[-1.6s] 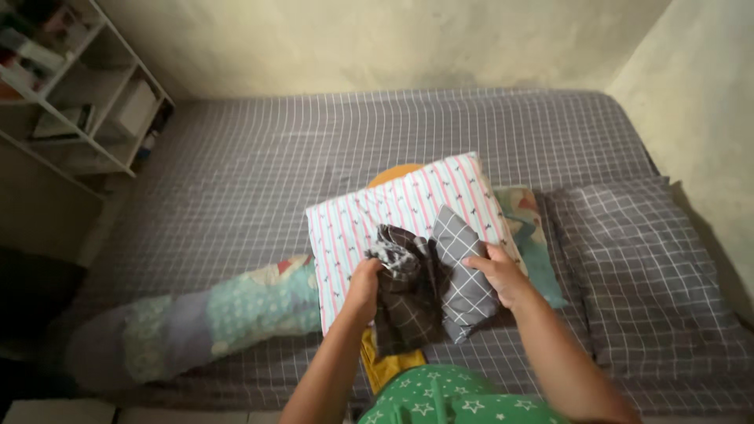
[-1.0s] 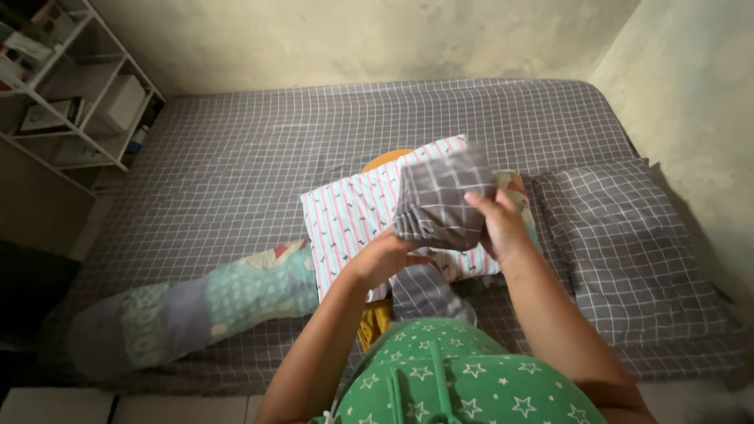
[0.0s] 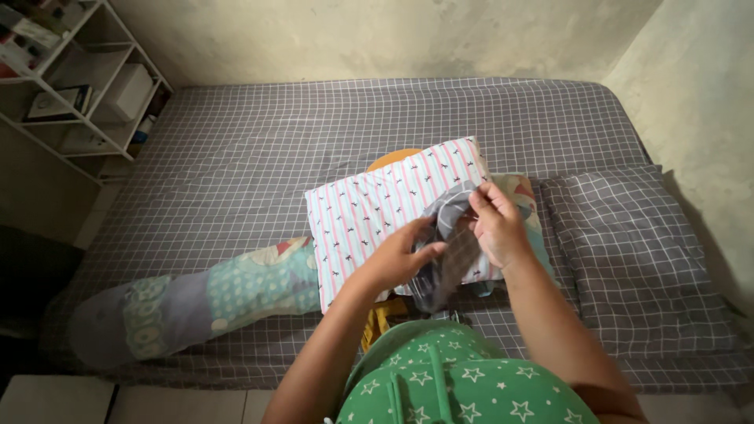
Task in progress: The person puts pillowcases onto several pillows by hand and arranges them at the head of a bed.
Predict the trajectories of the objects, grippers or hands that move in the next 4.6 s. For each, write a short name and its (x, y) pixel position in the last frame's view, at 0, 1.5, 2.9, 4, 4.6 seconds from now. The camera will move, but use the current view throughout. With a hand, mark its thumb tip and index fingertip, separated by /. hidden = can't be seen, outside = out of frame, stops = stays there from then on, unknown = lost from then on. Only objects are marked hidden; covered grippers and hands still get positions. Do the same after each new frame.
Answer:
grey checked pillowcase: (448, 245) (467, 239) (427, 194) (426, 245) (409, 203)
left hand: (440, 248)/(427, 220) (440, 236)/(436, 226) (354, 183)/(378, 159) (408, 206)/(408, 204) (308, 199)/(306, 193)
right hand: (476, 193)/(471, 193) (509, 192)/(500, 177) (493, 188)/(486, 158) (468, 230)/(482, 172) (519, 180)/(517, 166)

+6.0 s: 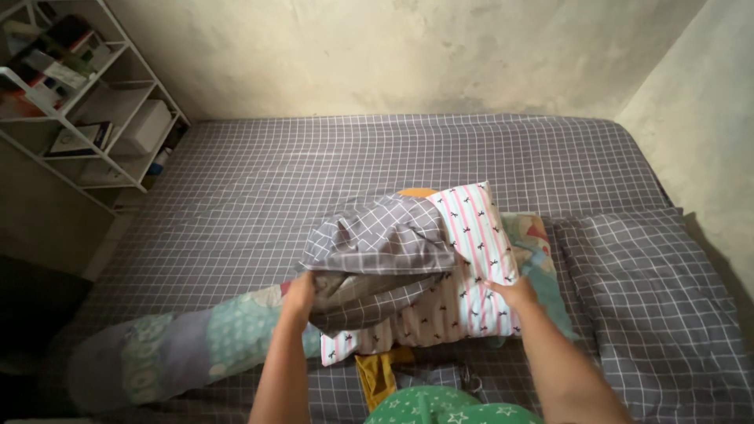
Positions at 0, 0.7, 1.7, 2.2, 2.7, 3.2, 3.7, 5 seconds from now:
grey checked pillowcase: (377, 257) (345, 241) (387, 238) (381, 231) (394, 226) (453, 194) (444, 222) (432, 222)
pink striped pillow with black back: (442, 289) (497, 255) (452, 336) (458, 314) (408, 313) (463, 317) (482, 317) (454, 329)
left hand: (308, 272)/(313, 272) (334, 170)/(327, 172) (456, 278)/(460, 251) (428, 261)/(434, 237) (488, 277)/(492, 273) (446, 279)/(435, 226) (450, 326)/(441, 308) (453, 280)/(424, 243)
right hand: (486, 277)/(502, 265) (567, 254)/(567, 230) (465, 270)/(466, 258) (484, 327)/(493, 277) (447, 277)/(447, 260) (475, 226)/(482, 199) (533, 211)/(511, 206) (461, 249)/(465, 241)

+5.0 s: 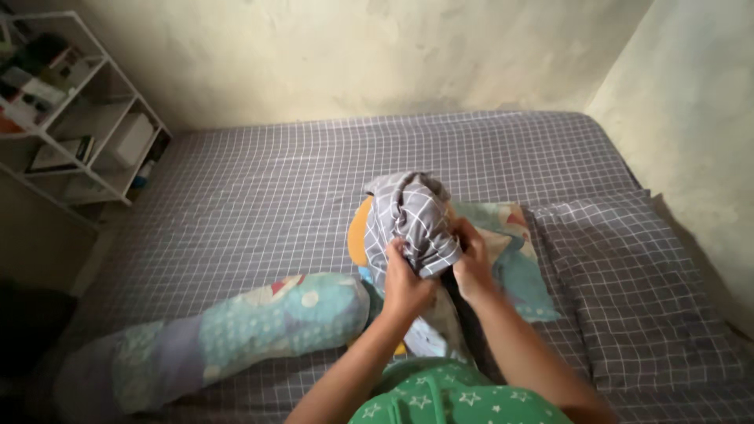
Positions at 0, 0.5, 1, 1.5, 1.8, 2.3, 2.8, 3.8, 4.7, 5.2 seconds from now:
grey checked pillowcase: (410, 221) (389, 196) (390, 171) (403, 210) (411, 230) (418, 218) (408, 246) (407, 221) (413, 230) (406, 222)
pink striped pillow with black back: (436, 320) (414, 307) (443, 298) (447, 314) (453, 327) (453, 326) (441, 346) (405, 330) (404, 327) (398, 311)
left hand: (434, 275)/(404, 241) (383, 226)/(377, 226) (401, 216)/(387, 194) (434, 266)/(428, 258) (449, 297)/(443, 284) (440, 281)/(438, 279) (447, 298)/(441, 274) (399, 232)/(389, 228) (399, 271)/(397, 249) (381, 243)/(381, 225)
right hand: (440, 245)/(443, 237) (429, 249)/(432, 241) (446, 198)/(459, 204) (497, 194)/(460, 207) (419, 177)/(423, 185) (512, 207)/(497, 207) (461, 285)/(461, 272) (404, 293)/(412, 242) (429, 273)/(427, 271) (444, 284)/(436, 262)

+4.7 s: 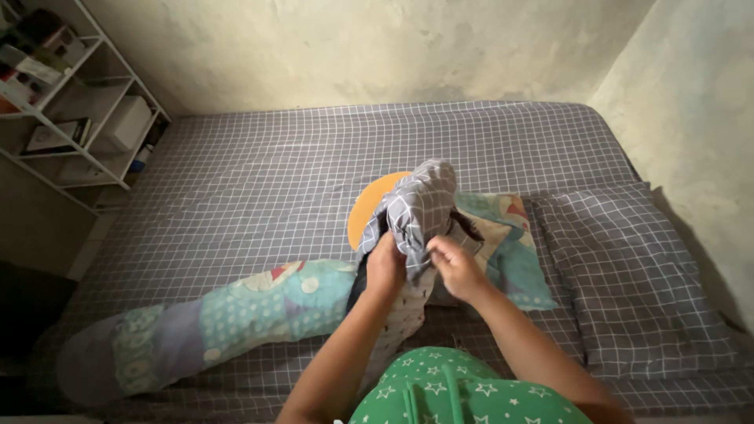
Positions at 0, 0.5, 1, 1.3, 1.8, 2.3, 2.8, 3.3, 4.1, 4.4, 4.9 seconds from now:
grey checked pillowcase: (418, 212) (412, 203) (424, 186) (408, 183) (418, 192) (394, 180) (426, 208) (421, 148) (424, 217) (430, 221) (447, 236)
pink striped pillow with black back: (406, 306) (401, 291) (409, 297) (404, 298) (419, 292) (398, 302) (392, 301) (401, 256) (428, 299) (422, 304) (449, 313)
left hand: (403, 252)/(402, 230) (386, 223)/(387, 206) (388, 195)/(401, 181) (340, 198)/(382, 166) (409, 227)/(424, 201) (422, 153)/(431, 144) (377, 195)/(376, 209) (339, 173)/(349, 182) (378, 255)/(370, 253) (386, 250)/(385, 245) (443, 307)/(436, 307)
right hand: (433, 254)/(431, 252) (448, 265)/(441, 244) (400, 251)/(400, 246) (411, 274)/(414, 269) (442, 247)/(447, 222) (432, 283)/(421, 253) (441, 290)/(433, 259) (496, 177)/(498, 157) (467, 260)/(487, 246) (430, 289)/(437, 266) (404, 291)/(414, 263)

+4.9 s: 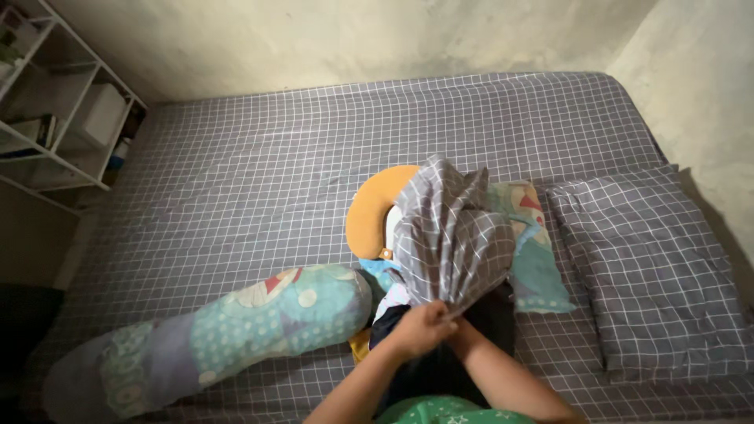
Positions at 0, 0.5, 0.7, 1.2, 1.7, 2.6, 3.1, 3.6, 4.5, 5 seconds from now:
grey checked pillowcase: (450, 238) (449, 238) (452, 239) (442, 240) (440, 240) (436, 247) (439, 244) (433, 247) (433, 247) (426, 253)
pink striped pillow with black back: (454, 324) (430, 335) (440, 337) (436, 332) (424, 338) (426, 338) (423, 344) stops
left hand: (448, 319)/(440, 317) (387, 284)/(383, 256) (394, 290)/(394, 273) (389, 319)/(379, 305) (401, 277)/(395, 278) (383, 263)/(371, 264) (387, 288)/(382, 286) (397, 309)/(397, 306) (374, 278)/(374, 285) (365, 299)/(354, 301)
right hand: (405, 297)/(414, 266) (443, 283)/(446, 262) (468, 277)/(471, 259) (471, 271)/(471, 265) (413, 308)/(416, 282) (445, 334)/(444, 305) (402, 267)/(399, 261) (441, 309)/(445, 306) (407, 306)/(409, 303) (409, 297)/(405, 281)

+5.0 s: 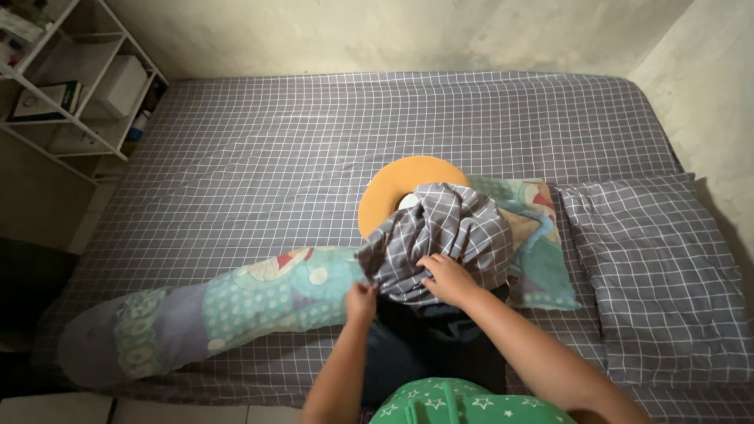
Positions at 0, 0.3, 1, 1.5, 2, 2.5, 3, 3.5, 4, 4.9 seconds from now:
grey checked pillowcase: (442, 241) (444, 238) (474, 192) (452, 197) (461, 197) (463, 208) (459, 211) (414, 235) (383, 257) (378, 247)
pink striped pillow with black back: (434, 330) (434, 330) (447, 309) (427, 290) (426, 295) (431, 302) (431, 305) (418, 314) (414, 317) (409, 317)
left hand: (377, 283)/(366, 285) (380, 260)/(373, 250) (446, 173)/(449, 155) (408, 221)/(403, 197) (412, 221)/(409, 222) (407, 224)/(405, 228) (419, 235)/(417, 223) (330, 262)/(335, 259) (293, 271)/(295, 265) (283, 246)/(268, 241)
right hand: (422, 283)/(419, 267) (430, 279)/(427, 262) (525, 216)/(527, 211) (456, 246)/(454, 235) (458, 233)/(469, 232) (480, 212)/(479, 219) (493, 216)/(494, 220) (500, 215)/(498, 219) (471, 247)/(468, 239) (456, 240)/(450, 225)

